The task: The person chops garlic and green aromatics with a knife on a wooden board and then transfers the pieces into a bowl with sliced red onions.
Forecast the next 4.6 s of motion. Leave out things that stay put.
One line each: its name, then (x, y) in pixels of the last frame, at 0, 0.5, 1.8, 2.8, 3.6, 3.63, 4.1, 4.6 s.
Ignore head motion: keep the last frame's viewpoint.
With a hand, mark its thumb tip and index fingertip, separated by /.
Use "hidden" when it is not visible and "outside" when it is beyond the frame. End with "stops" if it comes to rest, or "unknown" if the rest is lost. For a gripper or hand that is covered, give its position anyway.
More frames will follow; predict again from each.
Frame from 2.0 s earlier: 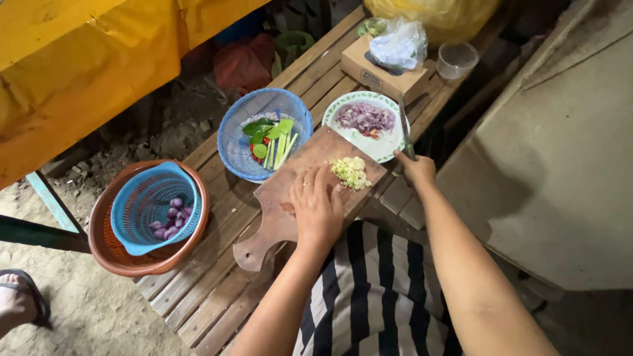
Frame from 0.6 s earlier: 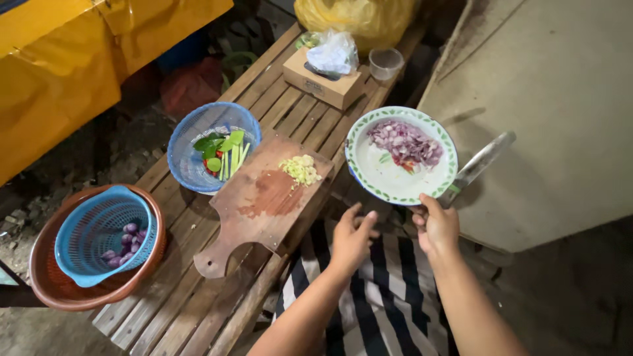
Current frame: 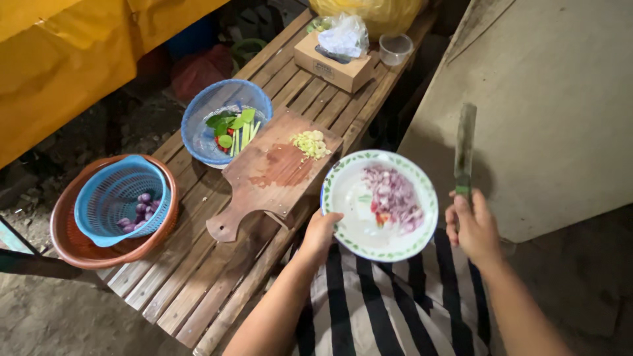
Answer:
green-handled kitchen knife: (463, 163) (358, 118) (331, 127) (336, 131) (336, 127) (335, 126) (342, 135) (351, 146)
white bowl with green leaf rim: (380, 206) (357, 212) (354, 203) (350, 200) (350, 199) stops
left hand: (339, 215)/(346, 205) (323, 222)/(329, 221) (312, 219)/(321, 219) (306, 214)/(318, 209) (305, 212)/(318, 208) (305, 212)/(318, 208) (302, 211)/(314, 207) (301, 210)/(314, 204)
right hand: (459, 199)/(452, 200) (380, 128)/(379, 117) (359, 123)/(348, 113) (363, 138)/(356, 126) (365, 133)/(353, 121) (367, 133)/(356, 120) (368, 152)/(361, 133) (379, 165)/(373, 145)

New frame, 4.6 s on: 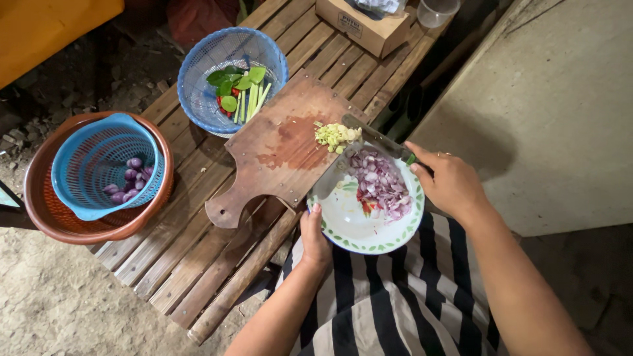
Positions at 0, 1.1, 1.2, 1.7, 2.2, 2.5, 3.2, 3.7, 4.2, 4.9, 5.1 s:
green-handled kitchen knife: (381, 140) (377, 137) (368, 128) (361, 138) (377, 142) (350, 144) (402, 168) (444, 176) (443, 165) (451, 79) (446, 73)
white bowl with green leaf rim: (366, 195) (367, 195) (366, 193) (368, 194) (365, 194) (364, 197) (376, 201) (399, 199) (403, 180) (378, 88) (380, 77)
wooden cutting board: (290, 143) (290, 143) (290, 143) (290, 143) (290, 143) (290, 143) (290, 143) (290, 143) (290, 143) (290, 143) (302, 156)
pile of chopped garlic and aromatics: (336, 135) (339, 163) (339, 163) (338, 167) (341, 177) (341, 181) (353, 182) (376, 174) (374, 158) (347, 79) (354, 66)
left hand: (316, 207)/(329, 199) (316, 206)/(331, 199) (316, 206)/(331, 198) (316, 205)/(332, 200) (314, 207)/(331, 203) (313, 207)/(329, 199) (325, 207)/(336, 198) (351, 209)/(358, 197) (356, 198)/(364, 181) (342, 113)/(352, 109) (329, 123)/(314, 107)
right hand: (412, 167)/(407, 142) (414, 158)/(407, 140) (404, 145)/(396, 128) (397, 137)/(379, 127) (408, 147)/(391, 136) (384, 141)/(369, 130) (446, 183)/(432, 168) (477, 210)/(471, 189) (481, 191)/(476, 170) (425, 113)/(422, 115) (416, 101)/(415, 103)

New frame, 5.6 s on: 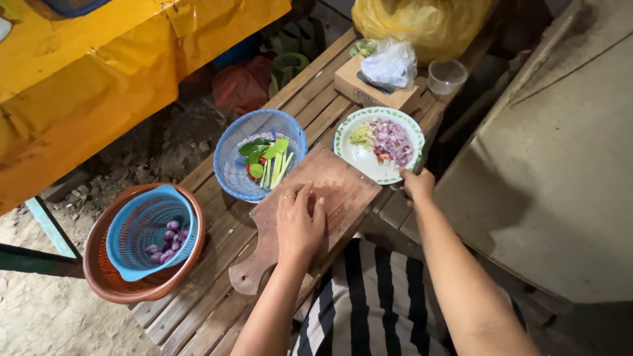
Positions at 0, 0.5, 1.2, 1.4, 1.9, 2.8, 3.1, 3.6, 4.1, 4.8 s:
green-handled kitchen knife: (425, 153) (413, 151) (326, 157) (328, 154) (328, 152) (348, 195) (339, 200) (335, 203) (324, 190) (326, 193)
white bowl with green leaf rim: (380, 144) (370, 149) (361, 145) stops
wooden cutting board: (309, 212) (303, 210) (291, 202) stops
pile of chopped garlic and aromatics: (362, 135) (353, 141) (344, 136) stops
pale lemongrass stalk: hidden hidden hidden hidden (269, 170) (302, 215) stops
left hand: (319, 201)/(310, 183) (317, 200)/(309, 185) (261, 155)/(261, 153) (270, 170)/(267, 164) (276, 163)/(265, 159) (316, 217)/(317, 199) (320, 206)/(326, 197) (319, 207)/(323, 197) stops
right hand: (401, 169)/(404, 171) (394, 170)/(396, 174) (335, 177)/(341, 186) (337, 176)/(344, 189) (337, 176)/(344, 188) (360, 224)/(363, 210) (358, 238)/(360, 210) (358, 246)/(355, 214) (349, 238)/(343, 200) (348, 244)/(343, 207)

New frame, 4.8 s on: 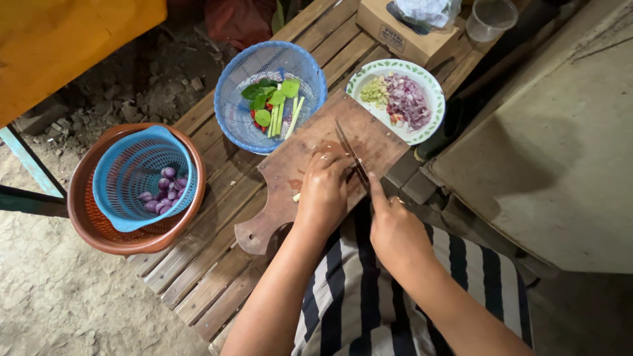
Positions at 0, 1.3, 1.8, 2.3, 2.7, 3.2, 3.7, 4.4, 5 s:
right hand: (378, 215)/(374, 175) (377, 201)/(370, 157) (381, 220)/(382, 182) (377, 206)/(371, 161) (377, 214)/(378, 176) (377, 210)/(370, 166) (377, 214)/(379, 177) (374, 202)/(373, 161) (374, 214)/(389, 215)

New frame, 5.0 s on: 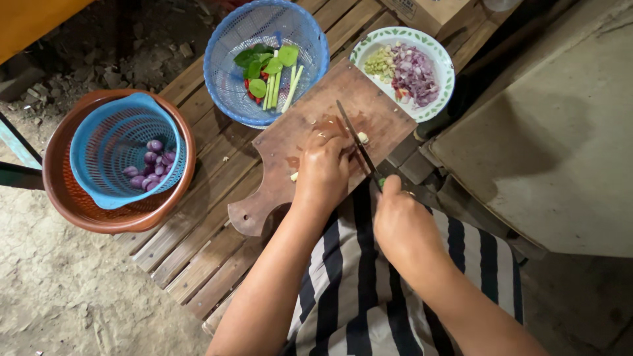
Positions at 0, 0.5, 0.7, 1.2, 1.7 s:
green-handled kitchen knife: (362, 148) (354, 138) (358, 144) (360, 146) (358, 137)
right hand: (377, 196)/(392, 198) (370, 176)/(383, 175) (374, 184)/(388, 184) (378, 189)/(392, 190) (375, 175)/(387, 174)

